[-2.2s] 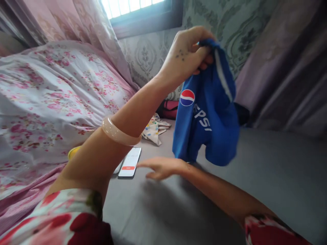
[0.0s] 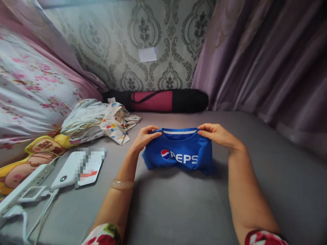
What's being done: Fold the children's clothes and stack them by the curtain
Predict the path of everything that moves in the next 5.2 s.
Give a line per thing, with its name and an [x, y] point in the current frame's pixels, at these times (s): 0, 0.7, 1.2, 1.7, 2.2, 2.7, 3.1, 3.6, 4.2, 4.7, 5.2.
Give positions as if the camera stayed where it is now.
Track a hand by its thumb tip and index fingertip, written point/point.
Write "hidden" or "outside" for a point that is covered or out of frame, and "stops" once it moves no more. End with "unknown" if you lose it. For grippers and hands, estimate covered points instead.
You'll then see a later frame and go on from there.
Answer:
blue Pepsi T-shirt: [179, 153] [179, 154] [181, 131] [190, 147] [200, 132] [198, 131] [204, 116] [195, 130] [201, 109] [213, 192] [188, 194]
left hand: [162, 134]/[161, 131] [160, 134]/[157, 138] [151, 94]/[148, 93] [158, 76]/[151, 79] [166, 71]/[156, 76] [170, 79]/[163, 85] [165, 58]/[159, 71] [171, 68]/[164, 75] [158, 44]/[156, 48] [150, 62]/[145, 65] [170, 133]/[168, 134]
right hand: [198, 132]/[196, 132] [195, 130]/[197, 134] [221, 95]/[219, 90] [230, 69]/[226, 68] [235, 73]/[231, 76] [229, 78]/[226, 83] [254, 72]/[246, 79] [251, 71]/[239, 80] [277, 46]/[260, 47] outside/[287, 69] [206, 138]/[204, 137]

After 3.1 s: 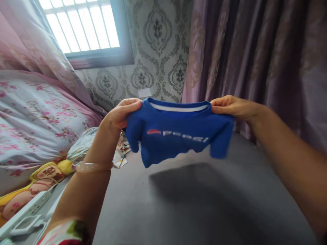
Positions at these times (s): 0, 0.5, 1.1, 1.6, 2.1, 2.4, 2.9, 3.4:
blue Pepsi T-shirt: [179, 135] [176, 145] [177, 130] [180, 181] [183, 215] [183, 209] [179, 189] [178, 187]
left hand: [151, 104]/[149, 109] [156, 107]/[153, 110] [147, 98]/[147, 99] [141, 111]/[140, 110] [163, 152]/[162, 153] [164, 151]/[162, 153] [162, 144]/[161, 145] [161, 145]/[161, 146]
right hand: [201, 109]/[201, 111] [199, 108]/[198, 112] [205, 98]/[202, 96] [214, 111]/[206, 110] [194, 154]/[193, 154] [192, 154]/[192, 154] [187, 146]/[187, 146] [185, 145]/[185, 145]

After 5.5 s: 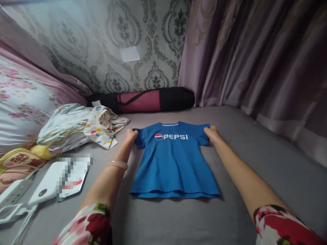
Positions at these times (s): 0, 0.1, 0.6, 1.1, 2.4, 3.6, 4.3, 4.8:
right hand: [205, 130]/[203, 130] [204, 129]/[204, 128] [206, 130]/[207, 131] [191, 122]/[190, 123] [180, 153]/[179, 143] [217, 193]/[211, 185] [217, 185]/[209, 175] [222, 190]/[206, 184]

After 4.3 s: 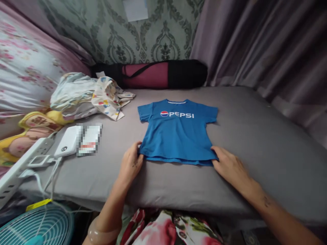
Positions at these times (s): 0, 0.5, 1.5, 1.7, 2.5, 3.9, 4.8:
left hand: [141, 153]/[143, 144] [134, 155]/[142, 149] [182, 157]/[186, 145] [183, 156]/[186, 148] [217, 152]/[210, 138] [226, 174]/[223, 154] [228, 192]/[240, 187]
right hand: [217, 157]/[211, 149] [222, 161]/[208, 156] [191, 129]/[190, 123] [208, 112]/[204, 112] [215, 107]/[214, 106] [191, 106]/[196, 103] [183, 120]/[184, 112]

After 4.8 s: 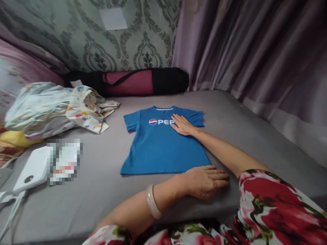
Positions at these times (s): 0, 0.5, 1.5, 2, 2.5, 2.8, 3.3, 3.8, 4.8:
blue Pepsi T-shirt: [164, 140] [164, 140] [169, 139] [173, 137] [172, 137] [172, 137] [171, 137] [168, 138] [166, 138]
left hand: [221, 192]/[231, 185] [225, 210]/[241, 209] [131, 125]/[127, 130] [133, 125]/[130, 128] [129, 120]/[129, 121] [129, 121]/[129, 122] [128, 122]/[129, 124] [126, 143]/[123, 148] [127, 166]/[119, 175]
right hand: [171, 125]/[171, 117] [188, 155]/[182, 141] [152, 133]/[150, 137] [143, 130]/[142, 126] [137, 137]/[140, 126] [129, 147]/[133, 133] [115, 174]/[115, 157] [135, 139]/[132, 140] [134, 141]/[135, 131]

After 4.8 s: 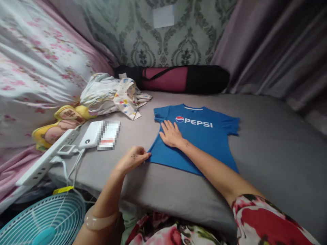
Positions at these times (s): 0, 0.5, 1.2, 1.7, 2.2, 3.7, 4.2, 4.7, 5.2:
blue Pepsi T-shirt: [193, 137] [194, 140] [194, 140] [194, 140] [193, 142] [198, 143] [191, 141] [193, 140] [188, 139]
left hand: [153, 154]/[145, 160] [164, 146]/[160, 146] [175, 152]/[173, 139] [189, 138]/[187, 136] [231, 127]/[231, 127] [235, 118]/[237, 119] [214, 107]/[213, 107] unknown
right hand: [160, 134]/[162, 124] [186, 175]/[176, 162] [224, 165]/[223, 151] [241, 152]/[234, 155] [229, 149]/[232, 157] [235, 173]/[239, 174] [233, 172]/[224, 155] [227, 180]/[213, 169] [225, 172]/[216, 168]

